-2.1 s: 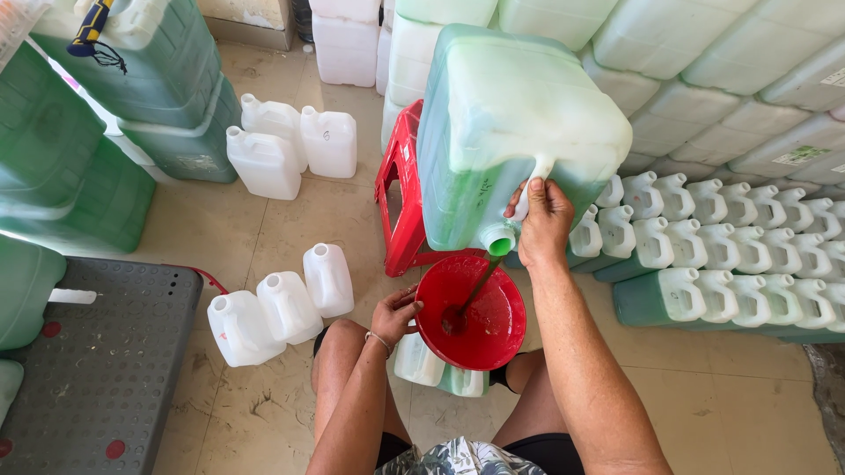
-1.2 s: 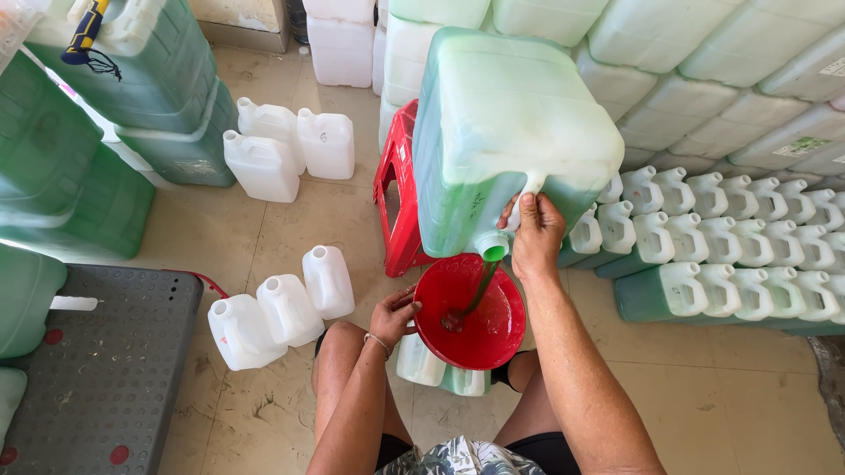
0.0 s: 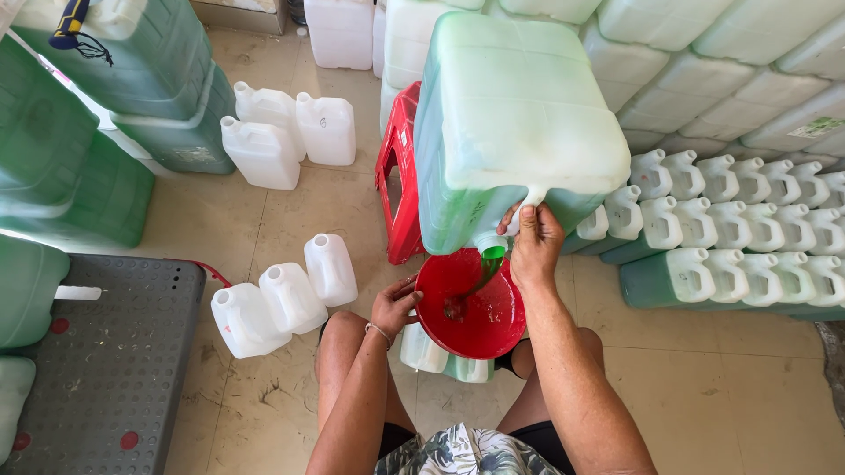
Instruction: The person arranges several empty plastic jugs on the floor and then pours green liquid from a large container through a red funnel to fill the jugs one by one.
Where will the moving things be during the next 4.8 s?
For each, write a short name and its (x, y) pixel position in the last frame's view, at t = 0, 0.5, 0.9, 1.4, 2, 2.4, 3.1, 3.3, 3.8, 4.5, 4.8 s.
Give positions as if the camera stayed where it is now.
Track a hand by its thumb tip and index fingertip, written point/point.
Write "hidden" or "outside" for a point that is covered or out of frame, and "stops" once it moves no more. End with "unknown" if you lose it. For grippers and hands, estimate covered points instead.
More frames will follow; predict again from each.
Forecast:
right hand: (529, 204)/(513, 212) (532, 196)/(516, 205) (522, 198)/(507, 207) (523, 201)/(508, 210) (522, 202)/(508, 210) (522, 203)/(507, 211) (519, 206)/(505, 214) (519, 208)/(505, 214) (516, 215)/(503, 218) (513, 222)/(500, 223) (515, 224)/(500, 224)

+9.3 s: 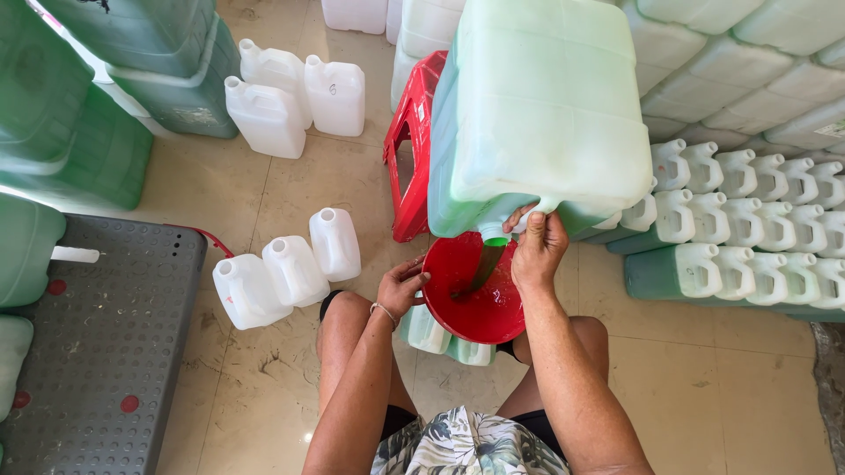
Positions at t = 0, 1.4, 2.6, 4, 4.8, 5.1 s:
large jerrycan of green liquid: (537, 113) (555, 100) (554, 94) (523, 60) (504, 68) (492, 80)
red plastic stool: (411, 149) (411, 149) (411, 149) (411, 149) (411, 149) (494, 175)
left hand: (426, 275)/(423, 258) (428, 273)/(425, 256) (431, 270)/(427, 253) (424, 267)/(422, 256) (383, 197)/(384, 197) (400, 183)/(392, 187)
right hand: (539, 214)/(524, 215) (616, 75)/(592, 109) (604, 69)/(582, 105) outside (575, 160)/(560, 166) (529, 163)/(521, 162)

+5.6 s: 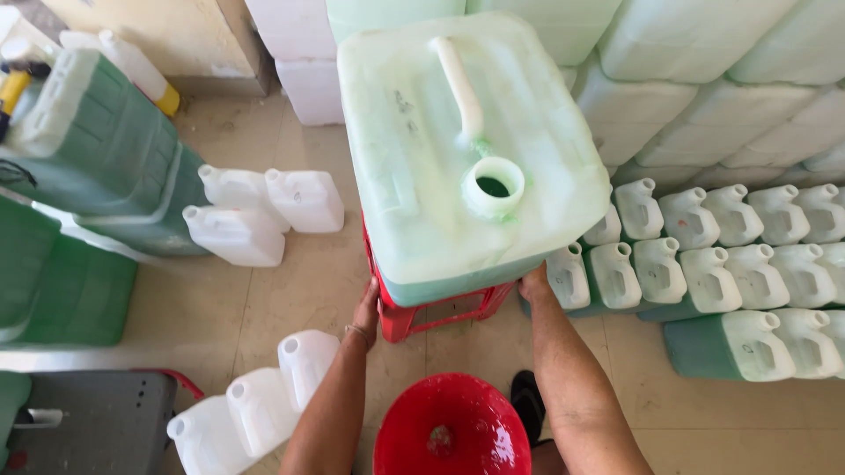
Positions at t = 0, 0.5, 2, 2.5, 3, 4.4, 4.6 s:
large jerrycan of green liquid: (471, 156) (488, 186) (544, 238) stops
red funnel: (452, 430) (452, 430) (452, 430) (447, 412) (405, 422) (512, 157) (468, 216)
red plastic stool: (436, 306) (443, 331) (493, 290) stops
left hand: (373, 278)/(381, 273) (375, 285)/(383, 280) (387, 439)/(380, 424) (380, 434)/(374, 409) (326, 449)/(322, 429) (327, 168)/(324, 149) (258, 350)/(265, 315)
right hand: (522, 242)/(517, 237) (523, 276)/(522, 269) (540, 422)/(521, 421) (520, 408)/(510, 392) (484, 423)/(485, 388) (744, 149)/(682, 135) (762, 289)/(710, 275)

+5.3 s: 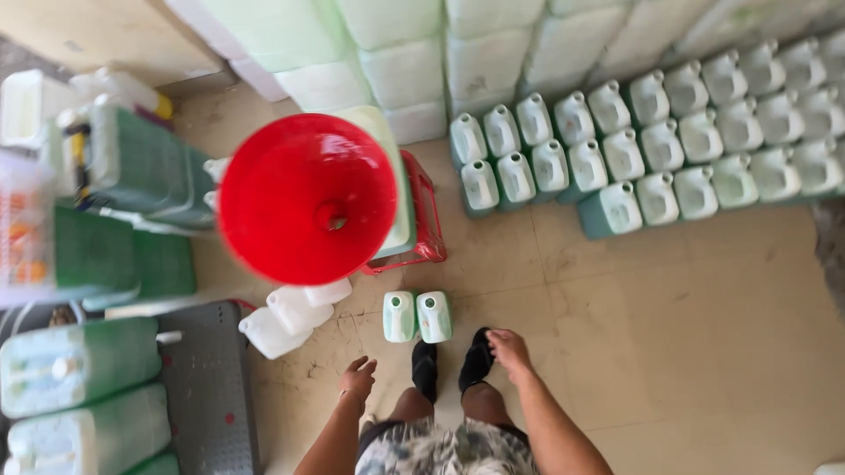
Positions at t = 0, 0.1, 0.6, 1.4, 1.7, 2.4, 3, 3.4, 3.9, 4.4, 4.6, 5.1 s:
small jug of green liquid: (399, 317) (399, 317) (394, 315) (445, 320) (478, 300) (539, 235) stops
small jug of green liquid: (433, 317) (433, 317) (431, 317) (507, 324) (544, 303) (581, 229) stops
left hand: (378, 356)/(370, 351) (389, 346)/(379, 342) (407, 317)/(391, 315) (458, 320)/(447, 321) (496, 299)/(484, 302) (555, 245)/(545, 247) (551, 260)/(536, 252) (485, 299)/(469, 292) (394, 324)/(382, 315) (303, 408)/(294, 400) (285, 420)/(277, 415) (269, 394)/(265, 393)
right hand: (485, 328)/(484, 331) (471, 330)/(471, 335) (424, 320)/(429, 319) (508, 322)/(514, 320) (548, 302)/(551, 304) (580, 242)/(584, 239) (588, 245)/(604, 238) (585, 314)/(592, 314) (549, 305)/(555, 306) (483, 352)/(492, 350) (458, 354)/(467, 351) (358, 325)/(367, 318)

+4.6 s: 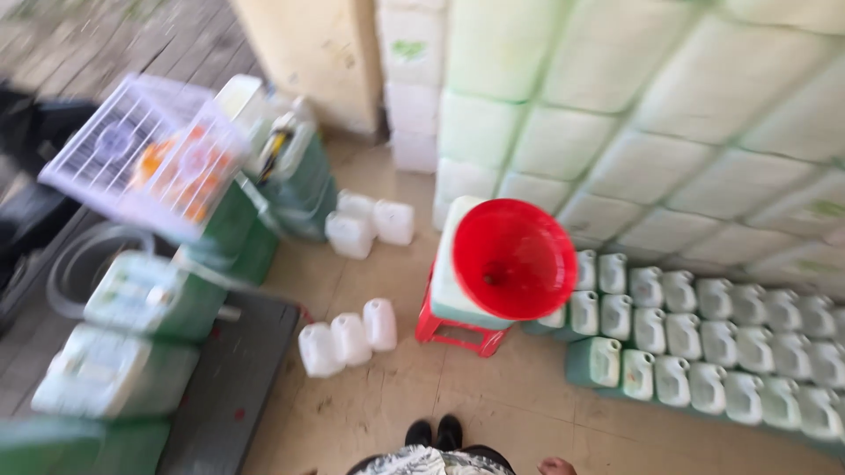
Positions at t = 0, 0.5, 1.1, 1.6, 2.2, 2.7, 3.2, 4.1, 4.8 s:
red funnel: (515, 260) (515, 260) (515, 260) (515, 260) (515, 260) (515, 260) (515, 260) (515, 260) (552, 272)
empty white plastic jug: (350, 339) (350, 339) (355, 330) (369, 353) (399, 408) (413, 410) (416, 414) (423, 406) (423, 406)
empty white plastic jug: (380, 325) (380, 325) (385, 315) (405, 349) (434, 417) (446, 425) (449, 422) hidden (448, 403)
left hand: (344, 432)/(333, 424) (331, 401)/(323, 399) (349, 340)/(337, 337) (369, 364)/(362, 356) (390, 427)/(389, 413) (411, 430)/(408, 414) (415, 418)/(408, 401) (426, 302)/(430, 285) (484, 294)/(475, 253)
right hand: (525, 438)/(531, 439) (445, 370)/(450, 367) (372, 322)/(383, 314) (391, 355)/(397, 348) (421, 423)/(427, 422) (437, 432)/(445, 430) (444, 430)/(451, 428) (605, 307)/(588, 289) (618, 328)/(629, 295)

